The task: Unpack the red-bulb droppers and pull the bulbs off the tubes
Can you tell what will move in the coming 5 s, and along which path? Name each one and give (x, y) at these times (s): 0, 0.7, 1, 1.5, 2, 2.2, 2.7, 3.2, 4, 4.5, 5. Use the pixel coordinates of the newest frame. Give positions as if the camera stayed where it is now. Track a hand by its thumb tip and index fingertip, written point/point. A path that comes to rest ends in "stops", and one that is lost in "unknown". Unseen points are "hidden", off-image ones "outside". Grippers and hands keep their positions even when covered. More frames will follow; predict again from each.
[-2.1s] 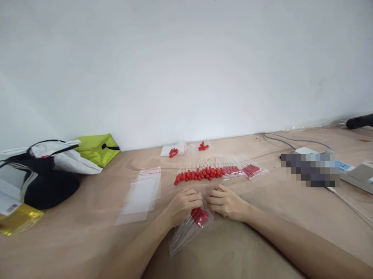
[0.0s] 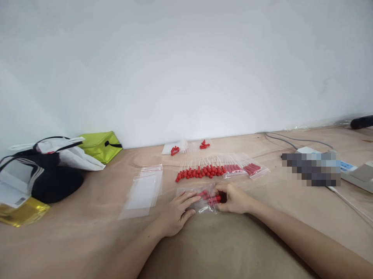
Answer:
bunch of red-bulb droppers: (210, 199) (232, 162) (200, 194) (167, 174) (170, 174) stops
bunch of red-bulb droppers: hidden (199, 196) (199, 196) (199, 196) (199, 196) (199, 196) (199, 196) (199, 196) (211, 194) (222, 169) (196, 205)
left hand: (194, 211)/(203, 198) (194, 208)/(199, 195) (202, 188)/(207, 192) (178, 168)/(174, 173) (174, 169)/(172, 172) (174, 167)/(172, 171) (187, 194)/(190, 189) (197, 211)/(201, 192) unknown
right hand: (217, 207)/(215, 201) (238, 161)/(239, 161) (206, 210)/(199, 203) (213, 193)/(209, 195) (211, 196)/(209, 199) (212, 195)/(208, 198) (219, 193)/(218, 194) (206, 198)/(209, 197) (215, 197)/(215, 195) (229, 175)/(226, 169) (203, 221)/(193, 220)

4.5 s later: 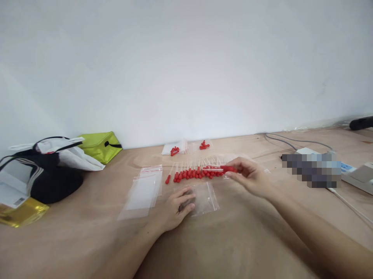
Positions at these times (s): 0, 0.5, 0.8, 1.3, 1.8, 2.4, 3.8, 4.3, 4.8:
clear zip bag: (198, 199) (193, 200) (193, 200) (193, 200) (198, 200) (181, 204) (142, 193) stops
clear zip bag: (232, 167) (232, 167) (232, 167) (232, 167) (232, 167) (232, 167) (234, 164) (201, 191) (186, 208)
bunch of red-bulb droppers: (221, 169) (195, 205) (170, 179) (168, 175) (171, 174) (171, 174) hidden hidden hidden
left hand: (194, 205)/(197, 196) (199, 200)/(191, 196) (176, 176)/(172, 171) (173, 170)/(171, 168) (196, 204)/(200, 191) (174, 190)/(171, 193) (201, 211)/(204, 197) (179, 189)/(179, 178) (203, 218)/(205, 198)
right hand: (228, 175)/(226, 170) (203, 221)/(193, 221) (208, 210)/(201, 204) (210, 205)/(206, 203) (210, 207)/(205, 203) (239, 164)/(246, 167) (242, 157)/(243, 162) (217, 177)/(220, 183) (206, 194)/(206, 188)

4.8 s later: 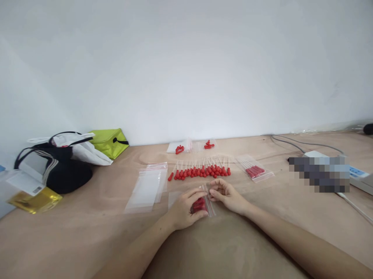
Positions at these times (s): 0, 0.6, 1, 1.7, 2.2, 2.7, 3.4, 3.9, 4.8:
clear zip bag: (192, 203) (193, 201) (194, 203) (193, 202) (194, 202) (196, 202) (197, 200) (197, 200) (200, 198)
bunch of red-bulb droppers: hidden hidden hidden hidden hidden hidden hidden (203, 198) (213, 194)
left hand: (207, 215)/(209, 196) (202, 196)/(207, 191) (206, 197)/(207, 200) (202, 195)/(204, 201) (207, 203)/(204, 207) (194, 212)/(198, 194) (192, 210)/(197, 192) (195, 207)/(200, 192) (195, 207)/(200, 194)
right hand: (211, 192)/(210, 186) (205, 200)/(208, 185) (206, 200)/(207, 185) (211, 205)/(207, 208) (211, 208)/(213, 211) (217, 206)/(211, 208) (210, 213)/(208, 199) (214, 212)/(212, 202) (217, 200)/(217, 193)

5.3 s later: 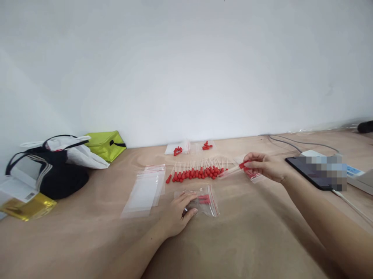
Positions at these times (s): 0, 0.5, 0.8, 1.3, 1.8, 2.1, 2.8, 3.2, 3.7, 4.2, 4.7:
clear zip bag: (198, 201) (198, 202) (198, 202) (198, 202) (198, 201) (198, 201) (199, 201) (199, 202) (199, 207) (160, 182) (148, 188)
clear zip bag: (252, 172) (252, 172) (252, 172) (252, 172) (252, 172) (252, 172) (252, 172) (252, 172) (247, 167) (251, 169) (224, 181)
bunch of red-bulb droppers: (200, 200) (200, 200) (200, 200) (200, 200) (200, 200) (200, 200) (236, 156) (231, 165) (233, 170) (233, 170) hidden
left hand: (195, 210)/(200, 197) (196, 210)/(201, 197) (196, 210)/(201, 198) (195, 210)/(201, 198) (196, 211)/(200, 197) (197, 213)/(202, 197) (196, 212)/(200, 198) (192, 204)/(194, 196) (184, 197)/(182, 196) (149, 182)/(144, 182) (157, 185)/(150, 180)
right hand: (243, 166)/(244, 164) (231, 167)/(235, 168) (229, 171)/(230, 169) (227, 172)/(230, 172) (218, 196)/(218, 194) (206, 206)/(211, 202) (242, 155)/(243, 156) (235, 172)/(230, 170) (244, 165)/(244, 164) (255, 163)/(260, 168) (233, 168)/(235, 171)

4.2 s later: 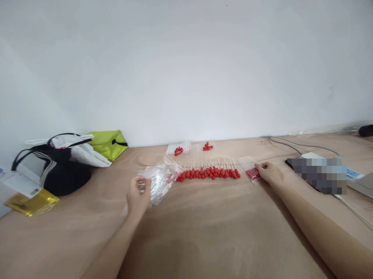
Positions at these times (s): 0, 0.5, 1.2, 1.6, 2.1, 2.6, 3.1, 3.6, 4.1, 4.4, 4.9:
clear zip bag: (161, 181) (149, 186) (145, 190) stops
clear zip bag: (251, 170) (223, 177) (195, 200) (194, 201) (194, 202) (192, 203) (191, 202) (193, 205) (193, 202) stops
left hand: (150, 180)/(145, 181) (158, 184)/(151, 179) (200, 217)/(203, 196) (202, 198)/(207, 193) (210, 198)/(212, 201) (205, 195)/(208, 201) (202, 193)/(205, 197) (207, 201)/(203, 205) (192, 206)/(197, 195) (189, 216)/(191, 195) (190, 212)/(193, 195)
right hand: (255, 164)/(259, 170) (233, 169)/(235, 172) (209, 199)/(212, 186) (207, 202)/(213, 188) (206, 204)/(213, 188) (209, 200)/(211, 191) (212, 204)/(208, 204) (210, 204)/(212, 208) (214, 208)/(211, 206) (211, 199)/(202, 195) (209, 214)/(207, 200)

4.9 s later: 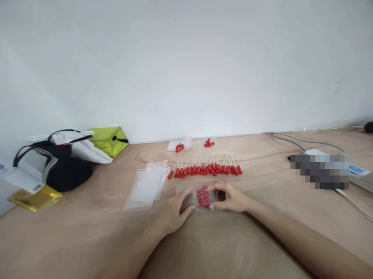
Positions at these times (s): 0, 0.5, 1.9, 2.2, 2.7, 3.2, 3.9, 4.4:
bunch of red-bulb droppers: hidden (206, 198) (204, 162) (201, 166) (202, 166) (202, 166) hidden hidden
bunch of red-bulb droppers: hidden hidden (200, 192) (200, 192) (200, 192) (203, 197) (209, 200) (239, 168)
left hand: (192, 207)/(194, 191) (193, 207)/(196, 193) (193, 207)/(196, 194) (193, 206)/(196, 195) (192, 207)/(196, 195) (193, 209)/(199, 197) (192, 207)/(199, 193) (198, 222)/(205, 204)
right hand: (211, 210)/(208, 196) (214, 205)/(212, 200) (202, 163)/(198, 160) (197, 173)/(196, 164) (211, 172)/(212, 173) (209, 202)/(206, 192) (217, 204)/(215, 200) (244, 166)/(239, 163)

